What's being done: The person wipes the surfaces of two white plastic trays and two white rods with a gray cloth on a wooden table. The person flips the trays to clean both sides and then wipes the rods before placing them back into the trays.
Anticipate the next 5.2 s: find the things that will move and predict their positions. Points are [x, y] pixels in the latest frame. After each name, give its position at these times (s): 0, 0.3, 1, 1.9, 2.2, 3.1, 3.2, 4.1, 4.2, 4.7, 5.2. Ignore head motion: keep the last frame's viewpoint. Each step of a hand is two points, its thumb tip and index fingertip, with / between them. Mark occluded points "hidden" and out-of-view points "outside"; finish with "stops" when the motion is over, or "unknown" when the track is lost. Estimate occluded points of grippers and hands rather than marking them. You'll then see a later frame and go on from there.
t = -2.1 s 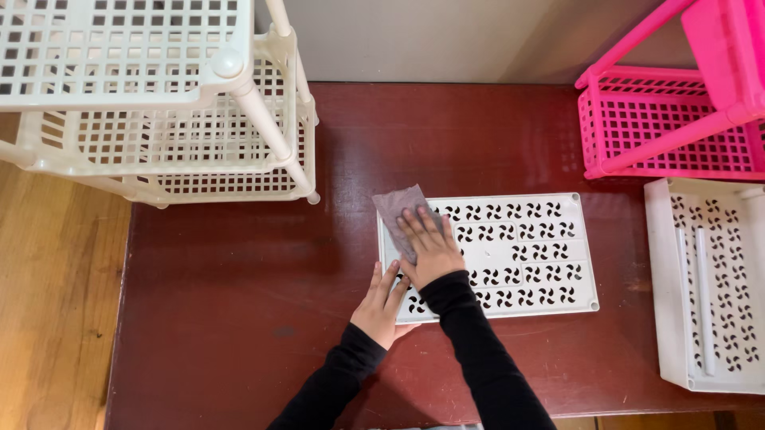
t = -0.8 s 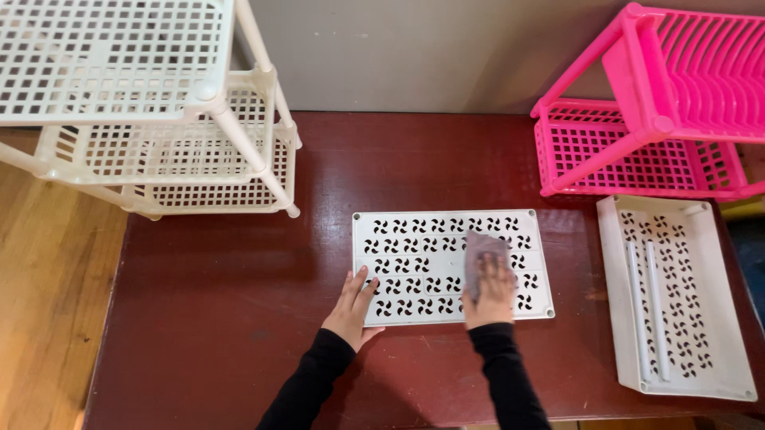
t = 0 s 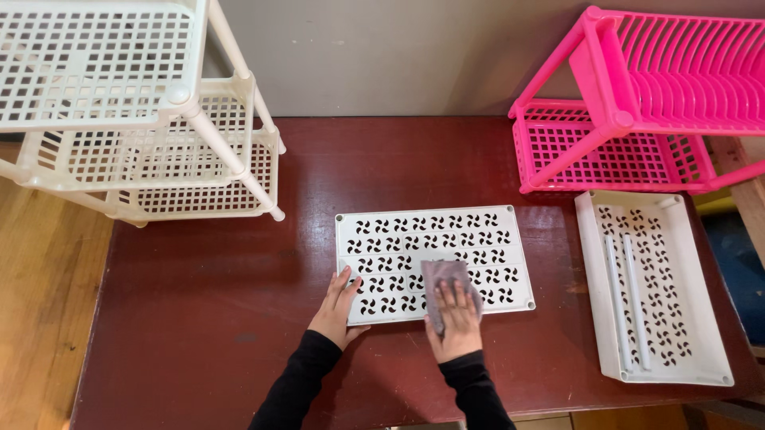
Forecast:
gray cloth: [448, 289] [527, 287] [503, 289] [418, 283] [515, 270] [440, 287] [446, 286] [504, 271] [457, 278] [499, 275] [503, 279]
left hand: [368, 328]/[357, 279] [368, 328]/[358, 279] [367, 328]/[357, 281] [408, 336]/[367, 276] [416, 336]/[377, 273] [407, 330]/[378, 273] [409, 330]/[379, 273] [389, 333]/[377, 278] [384, 331]/[371, 279] [356, 329]/[348, 293] [350, 331]/[342, 302]
right hand: [434, 315]/[445, 290] [504, 312]/[523, 286] [476, 310]/[499, 284] [410, 315]/[415, 283] [508, 293]/[520, 271] [432, 323]/[434, 290] [445, 319]/[444, 287] [478, 298]/[495, 269] [434, 307]/[448, 275] [470, 292]/[491, 269] [481, 300]/[501, 274]

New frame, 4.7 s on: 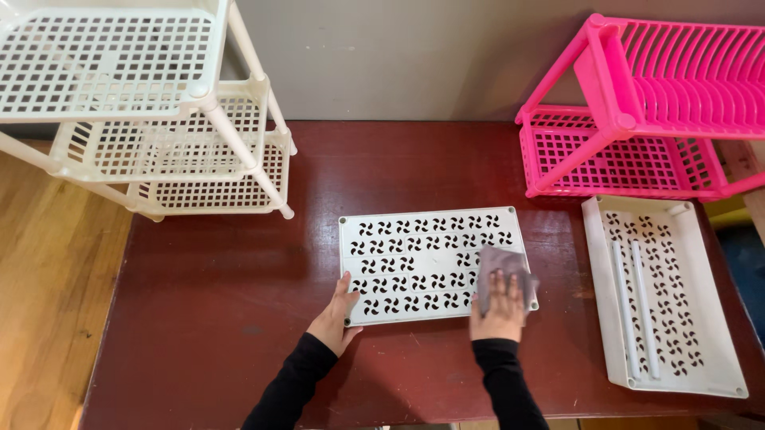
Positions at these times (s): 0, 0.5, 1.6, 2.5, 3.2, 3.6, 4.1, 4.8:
gray cloth: [503, 276] [506, 280] [370, 288] [434, 259] [418, 241] [406, 226] [400, 216] [348, 241]
left hand: [360, 327]/[353, 292] [355, 330]/[347, 300] [352, 328]/[344, 308] [356, 331]/[346, 305] stops
right hand: [474, 293]/[495, 270] [485, 300]/[504, 275] [349, 320]/[364, 288] [427, 286]/[437, 255] [419, 274]/[420, 243] [385, 251]/[398, 222] [378, 241]/[391, 213] [338, 278]/[341, 241]

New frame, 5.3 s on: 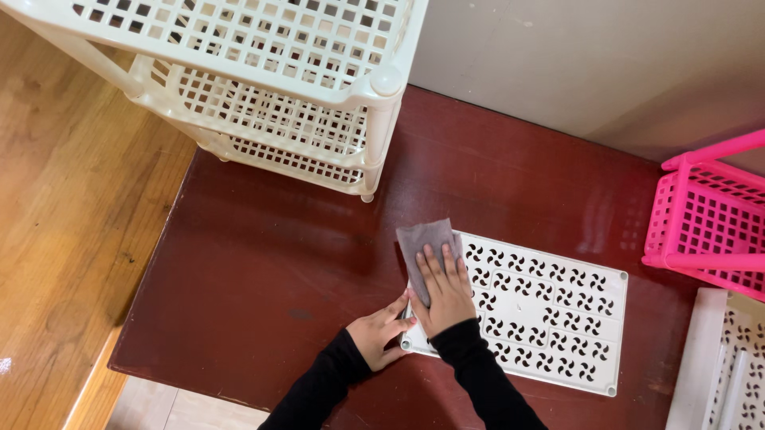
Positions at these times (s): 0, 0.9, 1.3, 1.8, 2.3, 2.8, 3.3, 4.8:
gray cloth: [429, 252] [437, 263] [456, 328] [530, 340] [493, 320] [579, 319] [623, 301] [610, 286]
left hand: [409, 353]/[412, 322] [411, 351]/[391, 302] [410, 347]/[390, 311] [410, 347]/[419, 320] [427, 357]/[419, 328] [438, 354]/[458, 317] [463, 366]/[456, 325] [461, 364]/[453, 327]
right hand: [411, 290]/[422, 252] [414, 295]/[427, 259] [440, 367]/[447, 328] [510, 371]/[534, 349] [460, 340]/[485, 309] [534, 326]/[570, 311] [585, 310]/[620, 293] [574, 302]/[604, 280]

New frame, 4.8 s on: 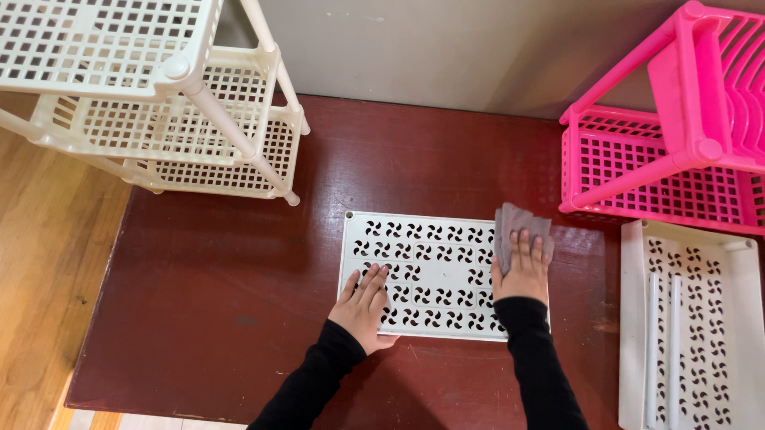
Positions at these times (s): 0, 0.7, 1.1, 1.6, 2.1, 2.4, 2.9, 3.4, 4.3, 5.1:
white plastic tray with pinwheel holes: [441, 275] [443, 276] [446, 272] [447, 280] [446, 292] [451, 290] [469, 276] [467, 255] [468, 240] [472, 242]
gray cloth: [522, 235] [512, 290] [470, 303] [545, 308] [582, 294] [591, 273] [419, 239] [561, 242] [588, 212] [590, 216]
left hand: [395, 333]/[381, 300] [394, 333]/[379, 299] [391, 333]/[382, 287] [371, 337]/[375, 289] [342, 291]/[332, 273] [359, 324]/[328, 255] [370, 304]/[342, 248] [358, 260]/[343, 240] [346, 245]/[341, 225] [348, 243]/[343, 225]
right hand: [495, 257]/[518, 231] [492, 318]/[507, 286] [443, 326]/[463, 297] [534, 326]/[561, 313] [573, 311]/[592, 308] [585, 286]/[592, 294] [382, 284]/[405, 237] [543, 260]/[562, 246] [559, 224]/[576, 199] [572, 234]/[585, 208]

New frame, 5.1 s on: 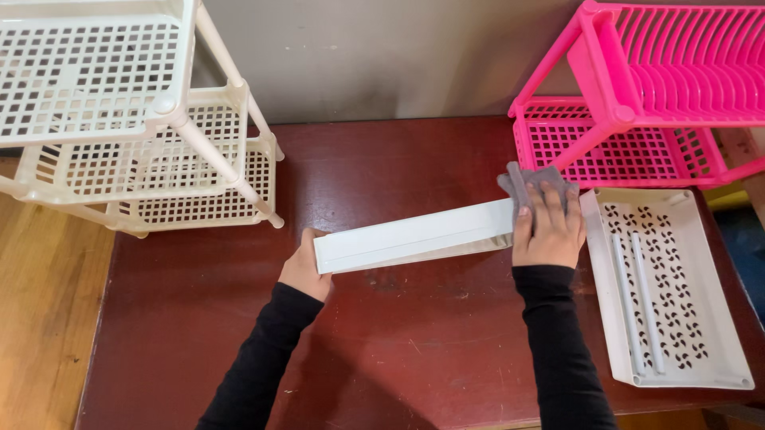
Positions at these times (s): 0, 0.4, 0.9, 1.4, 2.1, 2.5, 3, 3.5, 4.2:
white plastic tray with pinwheel holes: [442, 234] [443, 232] [438, 236] [437, 236] [427, 285] stops
gray cloth: [537, 193] [399, 224] [496, 201] [547, 182] [534, 231] [518, 229] [383, 254] [417, 255] [483, 247]
left hand: [331, 255]/[323, 238] [330, 256]/[322, 240] [328, 257]/[320, 240] [328, 263]/[320, 243] [330, 269]/[310, 252] [328, 278]/[319, 265] [333, 308]/[310, 266] [333, 319]/[318, 278] [329, 318]/[316, 278]
right hand: [525, 211]/[532, 187] [370, 254]/[377, 219] [477, 220]/[486, 193] [563, 190]/[560, 190] [523, 241]/[536, 231] [509, 245]/[519, 234] [344, 288]/[368, 246] [393, 268]/[401, 239] [466, 255]/[475, 229]

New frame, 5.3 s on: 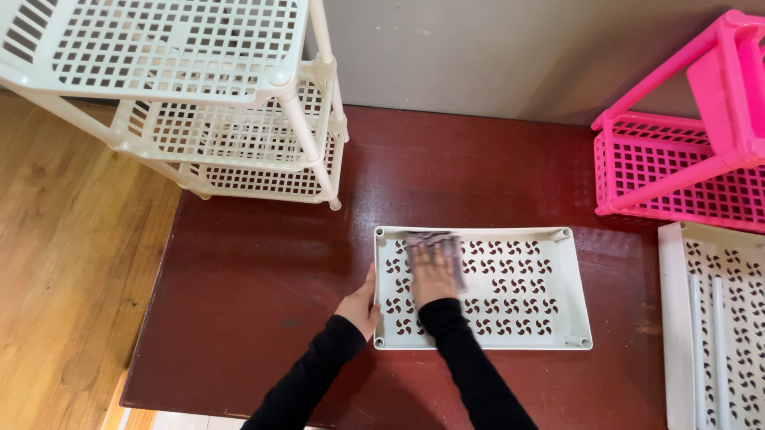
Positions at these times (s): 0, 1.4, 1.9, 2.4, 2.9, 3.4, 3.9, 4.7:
gray cloth: [434, 258] [504, 288] [524, 293] [412, 293] [543, 306] [435, 297] [513, 295] [478, 310]
right hand: [427, 274]/[420, 244] [484, 305]/[488, 289] [506, 310]/[519, 280] [398, 323]/[384, 303] [536, 333]/[520, 300] [438, 318]/[410, 306] [518, 322]/[488, 302] [486, 329]/[459, 328]

